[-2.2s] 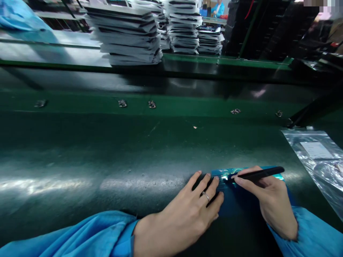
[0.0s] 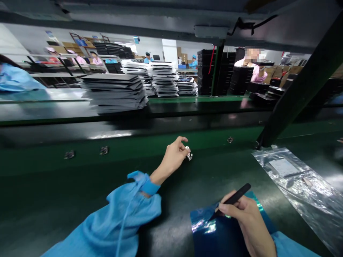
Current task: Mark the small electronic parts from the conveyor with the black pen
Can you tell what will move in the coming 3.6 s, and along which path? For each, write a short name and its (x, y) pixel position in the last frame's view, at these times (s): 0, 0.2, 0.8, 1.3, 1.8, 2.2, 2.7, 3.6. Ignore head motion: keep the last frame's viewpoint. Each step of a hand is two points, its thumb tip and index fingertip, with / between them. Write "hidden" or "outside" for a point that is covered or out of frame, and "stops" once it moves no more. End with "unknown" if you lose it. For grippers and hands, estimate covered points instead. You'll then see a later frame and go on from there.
black pen-like tweezers: (233, 199) (233, 198) (221, 223) (211, 232) (211, 237) stops
small circuit board with wire: (189, 153) (179, 215) outside outside outside outside outside outside
left hand: (188, 150)/(189, 145) (183, 196)/(188, 199) outside outside outside outside outside outside
right hand: (218, 203)/(221, 208) (219, 203)/(222, 207) (200, 237)/(205, 238) (191, 251)/(195, 250) (191, 256)/outside outside outside outside

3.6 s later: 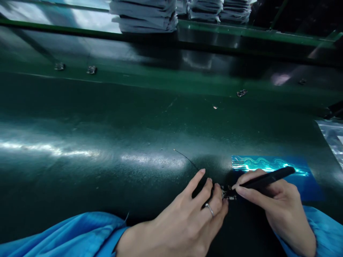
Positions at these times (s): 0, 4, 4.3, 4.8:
black pen-like tweezers: (264, 180) hidden (310, 176) (280, 156)
left hand: (219, 222)/(230, 203) (213, 150)/(227, 140) (218, 172)/(233, 162) (224, 183)/(239, 173)

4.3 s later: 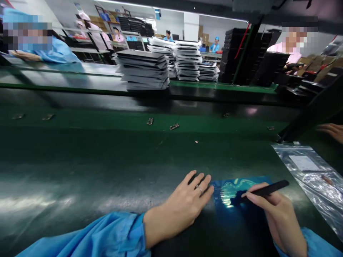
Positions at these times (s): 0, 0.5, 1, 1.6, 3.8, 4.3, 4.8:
black pen-like tweezers: (265, 190) (244, 176) (247, 175) (246, 175) hidden hidden (266, 181)
small circuit board with wire: (226, 115) (226, 115) (226, 115) (226, 115) (215, 126) (211, 127) hidden
left hand: (201, 199)/(214, 188) (207, 211)/(219, 198) (213, 204)/(223, 193) (213, 205)/(223, 193) (208, 126)/(213, 123) (205, 130)/(206, 131) unknown
right hand: (248, 192)/(248, 194) (230, 180)/(232, 180) stops

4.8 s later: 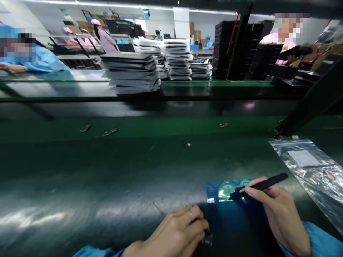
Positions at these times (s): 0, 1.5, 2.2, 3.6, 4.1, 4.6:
black pen-like tweezers: (263, 185) (230, 211) (229, 210) (261, 187) (257, 186) (254, 185)
small circuit board with wire: hidden (192, 232) (194, 232) (195, 205) (166, 150) (154, 126)
right hand: (247, 186)/(248, 191) (211, 222)/(212, 221) (209, 220)/(210, 221) (243, 192)/(242, 194) unknown

